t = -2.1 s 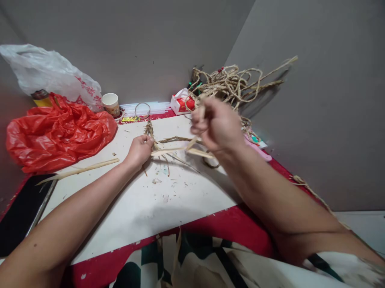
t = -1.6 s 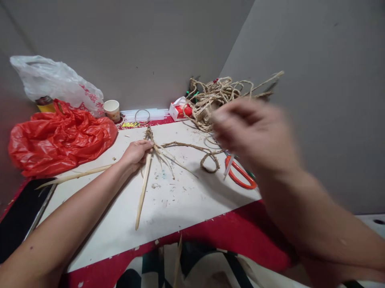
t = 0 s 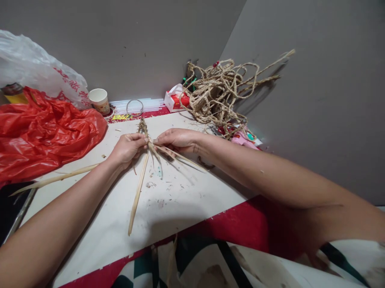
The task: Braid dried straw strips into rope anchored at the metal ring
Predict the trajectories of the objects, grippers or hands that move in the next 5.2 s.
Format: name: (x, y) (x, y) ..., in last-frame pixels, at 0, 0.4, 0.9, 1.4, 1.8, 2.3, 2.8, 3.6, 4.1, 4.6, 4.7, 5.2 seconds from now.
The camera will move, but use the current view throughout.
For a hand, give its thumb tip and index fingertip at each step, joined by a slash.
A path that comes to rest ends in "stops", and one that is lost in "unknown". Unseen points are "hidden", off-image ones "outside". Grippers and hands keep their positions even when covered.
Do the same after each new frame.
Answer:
left hand: (152, 141)/(148, 143) (152, 141)/(148, 143) (151, 142)/(149, 144) (153, 141)/(150, 143) (151, 140)/(148, 139) (151, 142)/(146, 139) (149, 144)/(149, 144) (157, 150)/(151, 156) (155, 148)/(153, 148) (154, 144)/(151, 150) stops
right hand: (153, 144)/(158, 148) (153, 149)/(160, 149) (155, 144)/(157, 147) (148, 145)/(146, 151) (149, 132)/(153, 142) (141, 136)/(151, 145) (148, 142)/(152, 148) (151, 143)/(155, 144) (150, 143)/(158, 145) (153, 147)/(155, 152) (154, 148)/(158, 153) (152, 147)/(151, 154)

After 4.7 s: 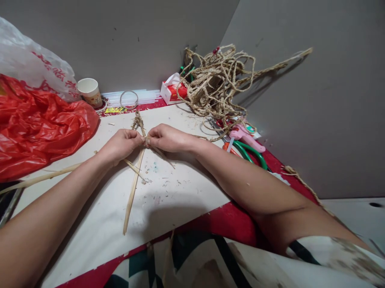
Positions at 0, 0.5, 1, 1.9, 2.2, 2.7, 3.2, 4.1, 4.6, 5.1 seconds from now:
braided straw rope: (143, 132) (142, 133) (143, 131) (141, 132) (133, 125) (135, 129) (139, 130) stops
dried straw strip: (134, 190) (134, 190) (134, 190) (134, 190) (134, 190) (185, 153) (168, 165) (181, 162) (170, 168) (177, 172)
left hand: (147, 139)/(144, 146) (147, 140)/(143, 146) (148, 138)/(138, 144) (143, 137)/(142, 141) (132, 128)/(133, 131) (138, 134)/(140, 138) (141, 140)/(137, 143) (145, 138)/(143, 143) (144, 139)/(140, 144) (147, 137)/(142, 144)
right hand: (149, 143)/(153, 148) (146, 142)/(145, 149) (146, 144)/(146, 149) (144, 131)/(148, 140) (144, 145)/(156, 150) (162, 135)/(163, 135) (138, 147)/(148, 150) (147, 119)/(157, 132) (149, 140)/(152, 151) (150, 141)/(154, 150)

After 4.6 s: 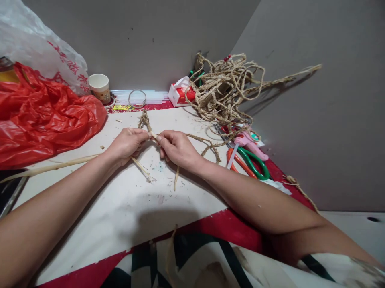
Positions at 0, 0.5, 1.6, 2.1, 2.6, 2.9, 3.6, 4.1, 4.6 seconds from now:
braided straw rope: (149, 129) (150, 130) (152, 131) (153, 132) (152, 131) (152, 131) (153, 135) (152, 131) (150, 132)
dried straw strip: (178, 168) (184, 173) (176, 169) (184, 184) (187, 167) (185, 163) (175, 172) (179, 168) hidden
left hand: (152, 137)/(148, 142) (156, 136)/(151, 142) (156, 140)/(155, 147) (157, 142)/(152, 148) (160, 140)/(154, 145) (161, 145)/(157, 150) (160, 153)/(165, 151) (153, 139)/(154, 141) (155, 141)/(152, 149)
right hand: (157, 139)/(160, 150) (158, 140)/(161, 149) (155, 140)/(158, 148) (155, 147)/(156, 149) (151, 133)/(158, 144) (153, 138)/(160, 147) (153, 146)/(164, 149) (152, 144)/(157, 145) (155, 145)/(158, 151)

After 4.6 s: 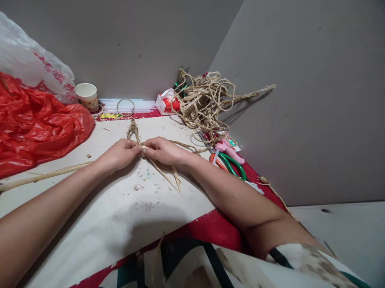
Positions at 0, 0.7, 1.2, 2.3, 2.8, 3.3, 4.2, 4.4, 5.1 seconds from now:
long dried straw strip: (45, 176) (45, 176) (45, 176) (45, 176) (45, 176) (45, 176) (142, 200) (141, 200) (153, 202)
left hand: (142, 149)/(139, 157) (143, 149)/(137, 157) (146, 152)/(139, 157) (142, 153)/(140, 158) (141, 153)/(139, 161) (109, 147)/(111, 151) (134, 153)/(132, 158) (137, 156)/(136, 159) (144, 156)/(141, 159)
right hand: (143, 152)/(145, 158) (143, 157)/(145, 167) (147, 181)/(160, 183) (141, 149)/(152, 157) (142, 151)/(148, 161) (141, 152)/(149, 159) (141, 150)/(146, 161) (141, 150)/(144, 162) (143, 155)/(147, 161)

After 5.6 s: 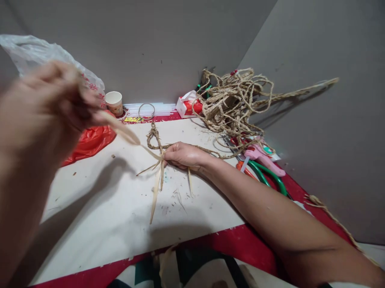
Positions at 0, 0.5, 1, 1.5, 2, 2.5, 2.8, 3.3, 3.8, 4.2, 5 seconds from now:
long dried straw strip: (122, 195) (71, 183) stops
right hand: (162, 159)/(164, 165) (160, 158)/(163, 165) (161, 154)/(171, 160) (162, 154)/(163, 161) (164, 153)/(167, 159) (163, 154)/(164, 162) (162, 153)/(163, 164) (160, 157)/(166, 165) (159, 155)/(170, 157) (161, 154)/(164, 157) (164, 159)/(172, 164)

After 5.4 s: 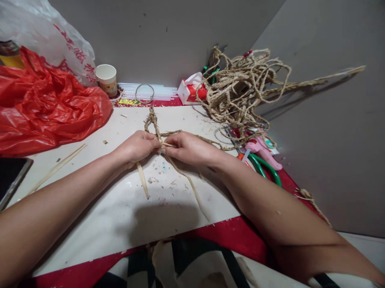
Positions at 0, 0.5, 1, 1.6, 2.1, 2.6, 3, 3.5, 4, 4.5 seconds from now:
left hand: (162, 146)/(158, 150) (162, 145)/(156, 153) (162, 146)/(158, 150) (162, 147)/(159, 156) (154, 165)/(155, 157) (158, 138)/(159, 146) (160, 148)/(158, 156) (159, 148)/(155, 156) (161, 152)/(155, 158) (161, 148)/(158, 155)
right hand: (164, 149)/(172, 155) (164, 152)/(167, 163) (167, 145)/(177, 157) (163, 145)/(168, 153) (158, 147)/(170, 155) (158, 146)/(167, 151) (158, 152)/(163, 157) (166, 149)/(170, 160) (155, 189)/(163, 196) (155, 142)/(162, 156)

